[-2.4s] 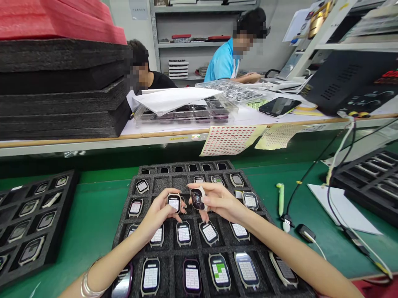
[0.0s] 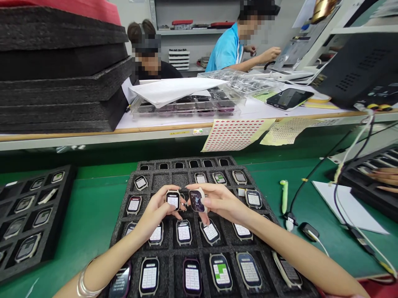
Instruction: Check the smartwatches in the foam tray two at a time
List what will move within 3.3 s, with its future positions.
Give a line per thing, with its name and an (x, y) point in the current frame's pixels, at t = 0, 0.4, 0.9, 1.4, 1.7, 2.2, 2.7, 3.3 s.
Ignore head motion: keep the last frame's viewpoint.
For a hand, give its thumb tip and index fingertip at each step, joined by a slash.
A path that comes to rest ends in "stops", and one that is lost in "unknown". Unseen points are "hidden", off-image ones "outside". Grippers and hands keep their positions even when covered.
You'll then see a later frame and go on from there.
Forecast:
right hand: (203, 200)/(187, 186) (203, 200)/(187, 186) (203, 200)/(187, 185) (203, 198)/(188, 184) (203, 198)/(188, 184) (203, 198)/(188, 183) (198, 200)/(187, 178) (195, 199)/(186, 180)

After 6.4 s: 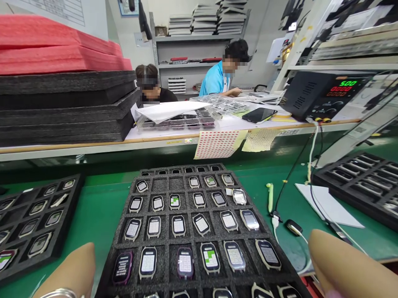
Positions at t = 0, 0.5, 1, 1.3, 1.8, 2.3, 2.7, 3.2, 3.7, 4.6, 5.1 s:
silver square smartwatch: hidden hidden hidden (178, 206) (171, 203) (167, 203) (167, 202) (164, 204) (163, 202) (157, 182) (157, 183)
silver square smartwatch: hidden hidden (202, 198) (203, 199) (199, 201) (197, 202) (199, 203) (197, 208) (193, 204) (175, 181) (175, 182)

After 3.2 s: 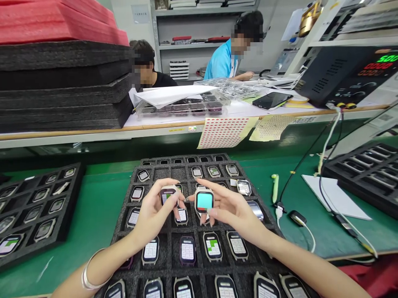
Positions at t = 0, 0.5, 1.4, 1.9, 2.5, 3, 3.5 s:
silver square smartwatch: (169, 197) (167, 194) (160, 172) stops
silver square smartwatch: (204, 201) (199, 196) (179, 171) stops
silver square smartwatch: (144, 175) (144, 175) (144, 173) (144, 173) (149, 170) (165, 178) (170, 186)
silver square smartwatch: (197, 172) (197, 172) (197, 171) (197, 171) (197, 167) (197, 176) (201, 185)
left hand: (178, 194)/(178, 182) (178, 200)/(173, 174) (162, 178)/(164, 164) (145, 179)/(145, 176) (156, 177)/(154, 165) (172, 190)/(172, 167) (175, 183)/(180, 174)
right hand: (207, 209)/(197, 179) (198, 211)/(192, 177) (186, 183)/(180, 165) (200, 173)/(193, 167) (194, 174)/(193, 163) (195, 184)/(192, 165) (203, 178)/(195, 173)

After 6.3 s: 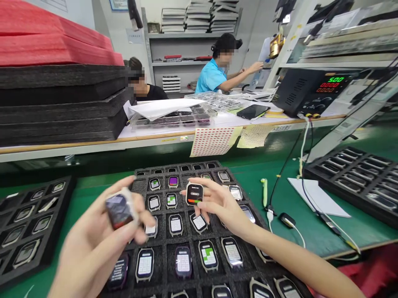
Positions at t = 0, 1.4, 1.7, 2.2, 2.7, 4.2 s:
silver square smartwatch: (120, 209) (163, 201) (161, 200) (161, 202) (161, 201) (142, 185)
silver square smartwatch: (194, 195) (195, 202) (195, 203) (193, 206) (192, 203) (193, 179)
left hand: (142, 215)/(133, 180) (172, 207)/(170, 177) (173, 205)/(166, 176) (169, 197)/(169, 180) (172, 208)/(165, 178) (179, 207)/(181, 181)
right hand: (198, 203)/(191, 179) (196, 209)/(188, 186) (197, 212)/(188, 187) (197, 210)/(187, 191) (193, 218)/(185, 186) (229, 185)/(224, 169)

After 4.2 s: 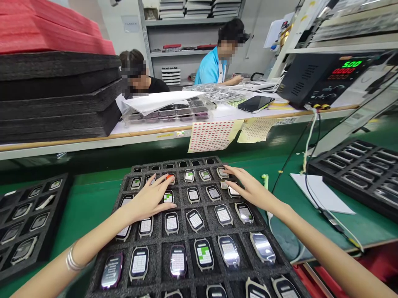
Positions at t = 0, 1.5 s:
right hand: (226, 182)/(222, 165) (231, 174)/(226, 158)

